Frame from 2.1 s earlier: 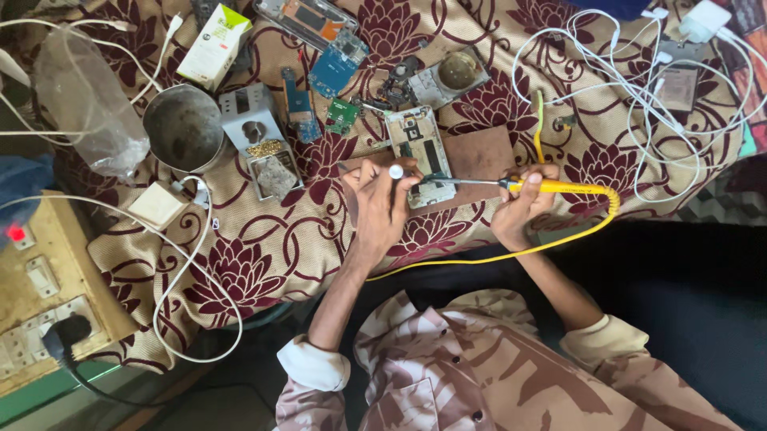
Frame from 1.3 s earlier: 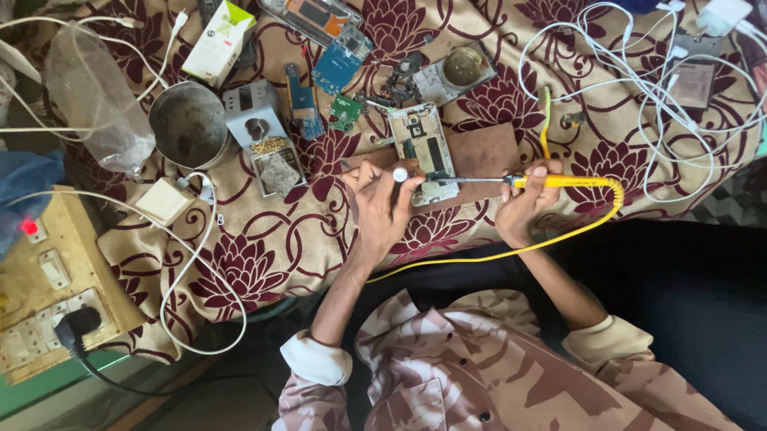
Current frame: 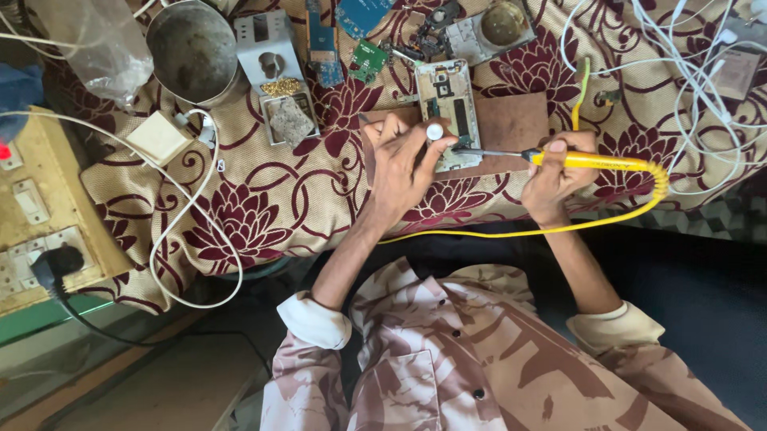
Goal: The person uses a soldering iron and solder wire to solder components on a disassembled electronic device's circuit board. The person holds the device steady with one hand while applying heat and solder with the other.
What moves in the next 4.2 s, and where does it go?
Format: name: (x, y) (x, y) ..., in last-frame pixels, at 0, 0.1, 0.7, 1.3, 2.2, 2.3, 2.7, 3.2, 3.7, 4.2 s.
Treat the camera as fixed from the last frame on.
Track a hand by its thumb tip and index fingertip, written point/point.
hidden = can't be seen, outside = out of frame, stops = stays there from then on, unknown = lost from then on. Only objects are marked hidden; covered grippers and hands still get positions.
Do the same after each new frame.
white-capped screwdriver: (433, 136) (434, 136) (430, 142) (414, 137) (392, 126) (395, 126) (408, 127) (413, 132) stops
left hand: (450, 141)/(445, 127) (450, 141)/(443, 128) (448, 143)/(443, 126) (432, 135)/(436, 126) (401, 122)/(408, 114) (412, 128)/(413, 118) (426, 131)/(424, 127) (425, 133)/(425, 127) (430, 139)/(429, 139) (428, 133)/(428, 131)
right hand: (559, 143)/(553, 148) (555, 145)/(551, 149) (580, 137)/(568, 140) (569, 140)/(562, 140) (577, 142)/(567, 141) (577, 142)/(566, 142) (569, 143)/(558, 145) (561, 144)/(548, 144) stops

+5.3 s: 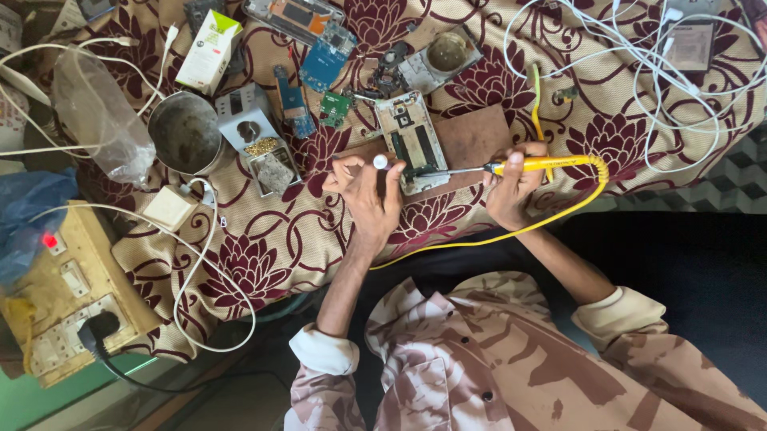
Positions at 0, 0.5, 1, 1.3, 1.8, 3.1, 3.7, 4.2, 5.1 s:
yellow soldering iron: (516, 165) (513, 169) (495, 184) (521, 170) (513, 52) (552, 148) (524, 172) stops
white-capped screwdriver: (382, 166) (382, 164) (383, 163) (383, 164) (384, 161) (380, 159) (381, 162) (383, 163) (366, 163)
left hand: (400, 166)/(395, 160) (403, 163)/(393, 162) (399, 161)/(392, 162) (401, 162)/(393, 165) (400, 165)/(392, 164) (398, 162)/(392, 161) (396, 161)/(391, 163) (400, 161)/(394, 162) (376, 161)/(374, 143)
right hand: (515, 154)/(510, 156) (506, 158)/(507, 157) (482, 176)/(493, 170) (519, 156)/(521, 155) (509, 41)/(515, 47) (566, 135)/(545, 134) (523, 161)/(513, 161) stops

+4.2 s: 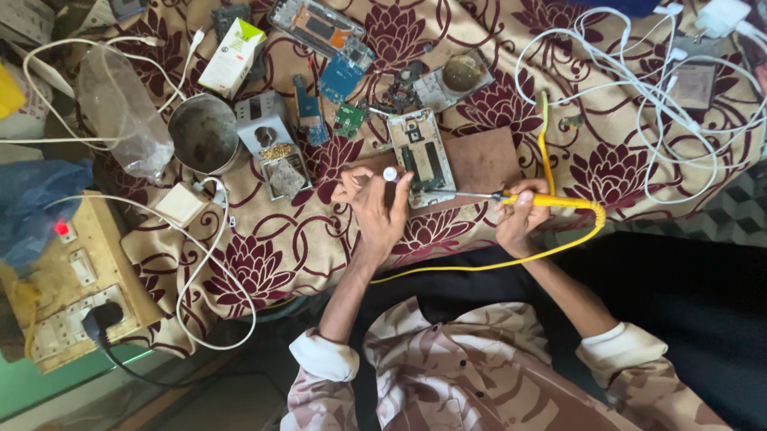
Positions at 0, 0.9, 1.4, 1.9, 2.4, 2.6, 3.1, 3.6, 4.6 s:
white-capped screwdriver: (391, 178) (375, 178) (383, 177) (388, 175) (390, 175) (391, 175) stops
left hand: (408, 178)/(402, 179) (385, 177)/(384, 160) (393, 178)/(394, 168) (398, 177)/(400, 168) (399, 183)/(403, 172) (400, 181)/(405, 174) (402, 182)/(408, 175) (402, 183)/(407, 177) (405, 186)/(407, 182)
right hand: (526, 188)/(518, 187) (527, 189)/(517, 188) (544, 187)/(527, 184) (532, 175)/(522, 175) (528, 173)/(518, 174) (525, 173)/(515, 175) (529, 173)/(518, 174) (528, 173)/(519, 176) (516, 170)/(514, 177)

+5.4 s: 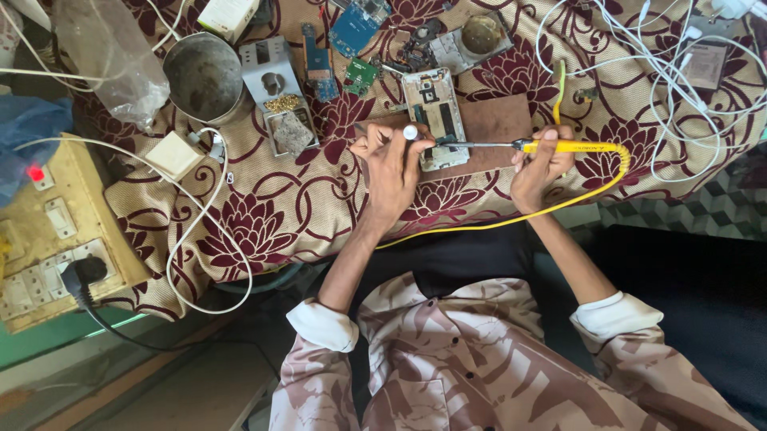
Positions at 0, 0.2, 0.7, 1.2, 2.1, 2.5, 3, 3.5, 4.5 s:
yellow soldering iron: (545, 146) (542, 147) (540, 149) (516, 127) (514, 112) (514, 114) (566, 102) (536, 36) (552, 115)
white-capped screwdriver: (413, 136) (413, 137) (410, 136) (408, 134) (414, 132) (402, 118) (406, 122) stops
left hand: (421, 143)/(426, 140) (421, 145)/(427, 142) (422, 142)/(426, 138) (421, 143)/(426, 137) (429, 136)/(422, 126) (422, 126)/(381, 81) (420, 132)/(392, 87) (419, 134)/(397, 93) (415, 136)/(396, 99)
right hand: (552, 130)/(540, 139) (549, 131)/(538, 141) (536, 132)/(532, 143) (501, 113)/(513, 132) (493, 103)/(508, 119) (496, 101)/(510, 122) (561, 84)/(553, 97) (531, 16)/(533, 27) (544, 120)/(546, 102)

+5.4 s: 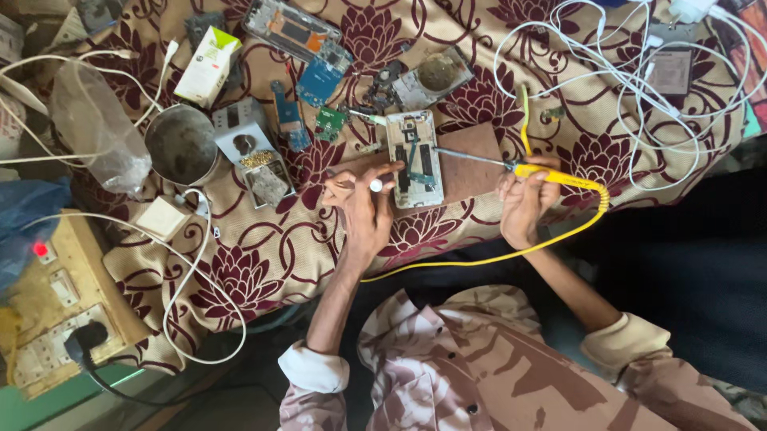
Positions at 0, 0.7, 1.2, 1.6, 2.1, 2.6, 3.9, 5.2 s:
white-capped screwdriver: (379, 187) (367, 194) (398, 216) (397, 181) (386, 174) (383, 175) (373, 176) (382, 166)
left hand: (387, 181)/(382, 166) (378, 190)/(375, 182) (402, 210)/(405, 201) (398, 178)/(403, 164) (400, 174)/(403, 169) (388, 173)/(395, 169) (379, 175)/(385, 169) (388, 168)/(397, 157)
right hand: (543, 173)/(529, 163) (529, 191)/(524, 173) (528, 192)/(522, 174) (526, 187)/(522, 175) (541, 189)/(527, 179) (552, 178)/(532, 172) (546, 182)/(534, 172) (550, 174)/(530, 162)

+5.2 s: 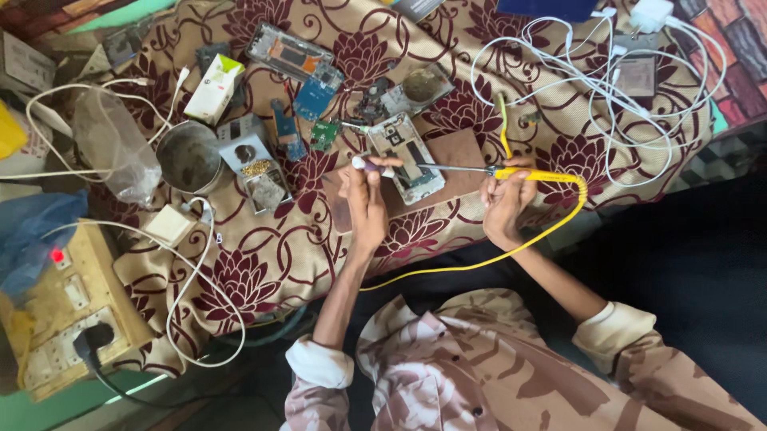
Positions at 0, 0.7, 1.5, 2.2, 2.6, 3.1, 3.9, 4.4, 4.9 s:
yellow soldering iron: (516, 175) (522, 172) (518, 177) (520, 177) (521, 177) (524, 177) (533, 177) (550, 177) (530, 192)
white-capped screwdriver: (368, 166) (379, 175) (381, 173) (385, 175) (384, 176) (390, 177) (390, 179) stops
left hand: (373, 167)/(382, 158) (380, 176)/(390, 171) (387, 175)/(389, 169) (391, 177)/(397, 173) (389, 175)/(395, 171) (393, 178)/(400, 173) (390, 182)/(400, 174) (388, 189)/(396, 179) (391, 195)/(398, 184)
right hand: (528, 171)/(510, 162) (532, 168)/(513, 166) (518, 170)/(511, 172) (522, 168)/(511, 173) (527, 171)/(516, 169) (533, 175)/(518, 170) (533, 180)/(537, 170) (537, 180)/(558, 164) (530, 184)/(532, 178)

